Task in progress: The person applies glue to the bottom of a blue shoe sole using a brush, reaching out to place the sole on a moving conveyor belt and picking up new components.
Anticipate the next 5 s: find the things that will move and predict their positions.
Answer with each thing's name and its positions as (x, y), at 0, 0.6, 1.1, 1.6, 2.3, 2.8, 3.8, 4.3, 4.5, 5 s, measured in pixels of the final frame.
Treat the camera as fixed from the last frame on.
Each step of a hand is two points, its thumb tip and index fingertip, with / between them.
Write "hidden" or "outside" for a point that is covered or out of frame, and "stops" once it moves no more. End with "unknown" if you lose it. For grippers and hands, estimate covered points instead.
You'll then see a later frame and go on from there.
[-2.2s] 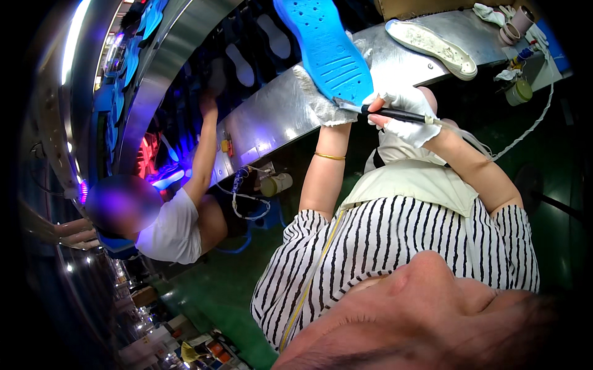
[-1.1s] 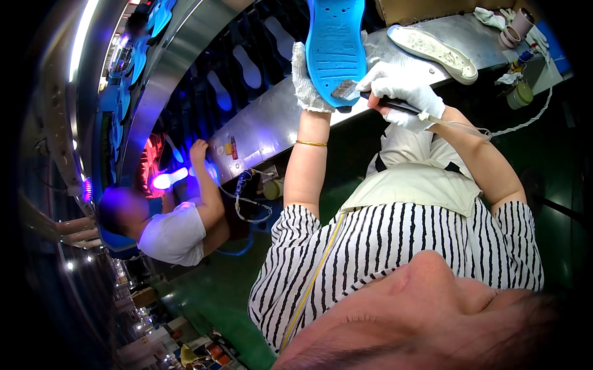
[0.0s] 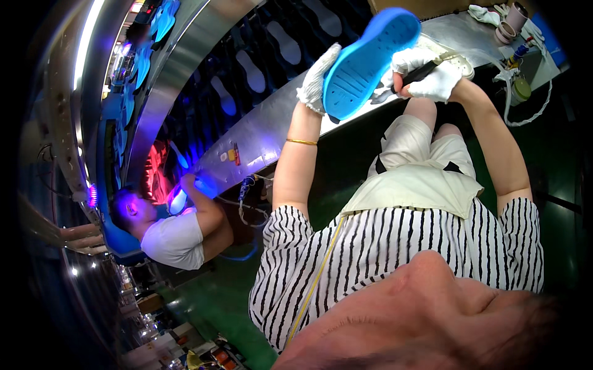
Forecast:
black-handled glue brush with tube: (412, 77) (380, 99) (370, 85) (371, 56) (385, 41) (387, 76) (442, 59) (426, 68) (432, 66) (441, 59)
blue shoe sole: (369, 63) (346, 54) (352, 60) (347, 68) (344, 63) (312, 47) outside outside outside hidden
blue shoe sole: hidden hidden hidden hidden hidden hidden (168, 8) (160, 26) (145, 47) (340, 141)
left hand: (329, 46)/(356, 53) (314, 65)/(346, 49) (330, 74)/(354, 58) (325, 74)/(357, 56) (305, 67)/(345, 53) (275, 57)/(313, 38) (173, 25)/(168, 25) (168, 21)/(157, 26) (107, 79)/(97, 75) (284, 95)/(318, 88)
right hand: (402, 95)/(399, 89) (373, 102)/(373, 98) (365, 84)/(365, 79) (363, 51)/(367, 49) (380, 52)/(377, 47) (386, 81)/(382, 79) (428, 61)/(435, 53) (413, 72)/(415, 61) (416, 68)/(419, 58) (425, 55)/(427, 47)

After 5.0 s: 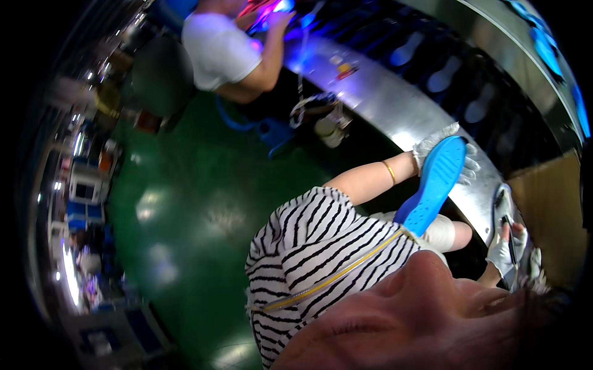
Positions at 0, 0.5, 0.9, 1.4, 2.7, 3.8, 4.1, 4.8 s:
black-handled glue brush with tube: (511, 240) (502, 202) (498, 200) (467, 195) (479, 200) (484, 208) (488, 208) (507, 217)
blue shoe sole: (434, 185) (431, 175) (453, 198) (448, 180) (476, 135) (497, 169) (487, 170) (497, 125)
left hand: (455, 122)/(473, 153) (428, 125)/(455, 151) (455, 148)/(482, 166) (445, 134)/(471, 153) (451, 121)/(487, 135) (506, 149)/(501, 165) (507, 157)/(495, 165) (483, 94)/(500, 125)
right hand: (510, 228)/(515, 228) (497, 193)/(503, 189) (489, 186)/(495, 184) (462, 189)/(470, 182) (472, 198)/(477, 194) (476, 212)/(478, 208) (477, 211)/(479, 207) (500, 208)/(503, 208)

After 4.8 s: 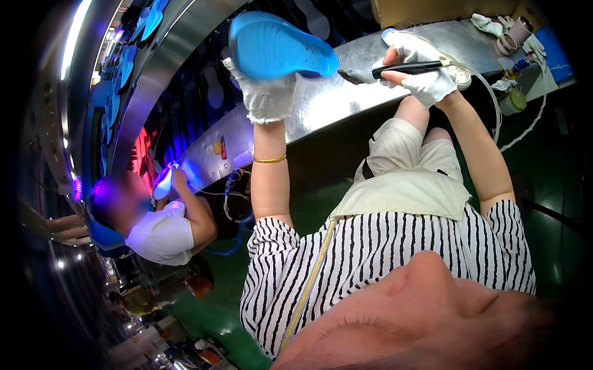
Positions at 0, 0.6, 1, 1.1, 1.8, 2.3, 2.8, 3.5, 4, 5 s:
black-handled glue brush with tube: (397, 69) (376, 86) (373, 114) (372, 106) (375, 108) (372, 102) (375, 110) (374, 96) (382, 82) (359, 103)
blue shoe sole: (281, 50) (360, 110) (341, 99) (338, 97) (327, 67) (302, 60) (301, 53) (342, 59) (359, 68) (323, 61)
left hand: (241, 61)/(287, 40) (326, 88)/(354, 75) (304, 84)/(333, 68) (298, 83)/(329, 65) (289, 90)/(327, 63) (275, 83)/(310, 48) (263, 69)/(306, 37) (304, 42)/(330, 49) (338, 46)/(354, 59) (297, 68)/(331, 54)
right hand: (379, 77)/(382, 71) (365, 87)/(368, 76) (361, 109)/(359, 100) (362, 111)/(361, 101) (361, 115)/(364, 107) (362, 115)/(362, 109) (368, 123)/(366, 116) (369, 113)/(365, 107) (379, 97)/(376, 93) (348, 106)/(349, 100)

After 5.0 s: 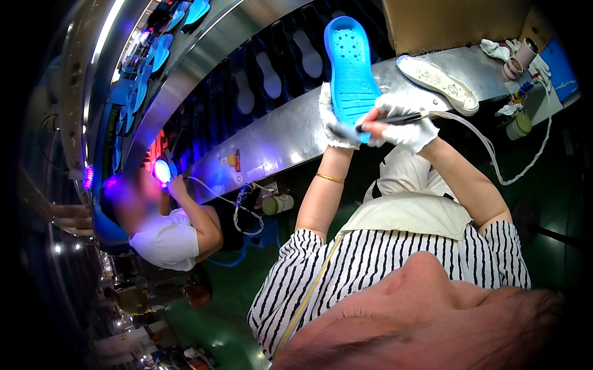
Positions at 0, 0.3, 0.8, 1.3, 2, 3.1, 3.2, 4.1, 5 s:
black-handled glue brush with tube: (382, 122) (378, 109) (411, 49) (401, 64) (460, 39) (470, 105) (467, 107) (420, 110) (388, 127)
blue shoe sole: (352, 80) (358, 80) (372, 86) (361, 81) outside outside outside hidden hidden
blue shoe sole: hidden hidden hidden hidden hidden outside outside (363, 153) (366, 140)
left hand: (326, 85)/(358, 74) (329, 87)/(363, 75) (339, 87)/(379, 78) (326, 83)/(357, 74) outside (221, 11)/(207, 11) (216, 12)/(202, 14) (317, 113)/(370, 105) (324, 112)/(358, 98)
right hand: (372, 124)/(373, 118) (369, 106)/(371, 100) (392, 48)/(395, 44) (396, 76)/(393, 69) (464, 62)/(464, 43) (442, 201)/(453, 162) (441, 205)/(453, 166) (405, 115)/(410, 103) (375, 131)/(376, 120)

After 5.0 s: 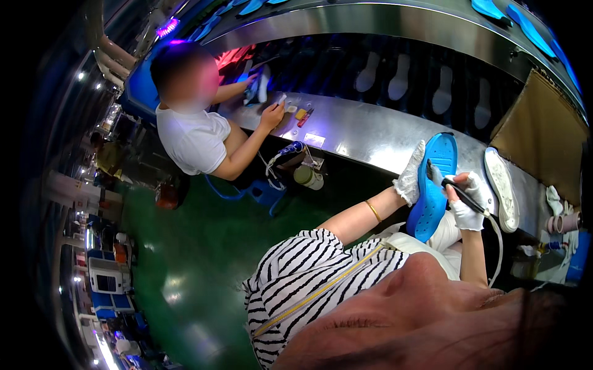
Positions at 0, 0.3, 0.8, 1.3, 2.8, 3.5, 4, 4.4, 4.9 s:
black-handled glue brush with tube: (459, 192) (449, 205) (468, 203) (458, 198) (474, 190) (481, 176) (466, 196) (466, 196) (485, 189)
blue shoe sole: (432, 188) (430, 189) (445, 166) (430, 122) (447, 136) (448, 185) (449, 168) (444, 154) (459, 147)
left hand: (421, 141)/(448, 152) (422, 141)/(451, 157) (425, 148)/(459, 165) (405, 121)/(455, 118) (459, 111)/(460, 126) (443, 151)/(461, 160) (436, 134)/(459, 144) (427, 118)/(455, 129) (433, 131)/(463, 139)
right hand: (447, 187)/(455, 180) (442, 204)/(449, 200) (457, 202)/(461, 201) (451, 194)/(453, 191) (463, 192)/(466, 189) (472, 174)/(480, 171) (458, 190)/(465, 184) (454, 196)/(460, 190) (476, 186)/(479, 182)

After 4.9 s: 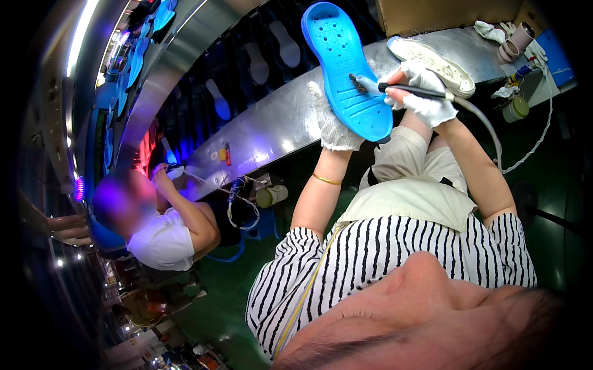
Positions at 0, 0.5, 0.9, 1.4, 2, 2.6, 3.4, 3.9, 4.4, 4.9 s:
black-handled glue brush with tube: (401, 89) (383, 121) (392, 102) (379, 107) (385, 92) (393, 81) (400, 70) (388, 68) (426, 63) (436, 73)
blue shoe sole: (346, 74) (324, 59) (329, 55) (331, 52) (371, 68) (367, 67) (351, 65) (351, 51) outside outside
left hand: (309, 85)/(345, 62) (291, 78)/(327, 46) (289, 69)/(329, 41) (289, 55)/(334, 38) (342, 49)/(363, 60) (335, 52)/(371, 59) (313, 66)/(348, 61) (311, 59)/(347, 47) outside (184, 5)/(180, 3)
right hand: (389, 95)/(390, 88) (373, 125)/(372, 116) (380, 117)/(380, 110) (376, 113)/(373, 108) (383, 107)/(377, 102) (387, 91)/(382, 84) (398, 80)/(394, 71) (371, 69)/(374, 63) (417, 60)/(418, 53) (422, 74)/(427, 67)

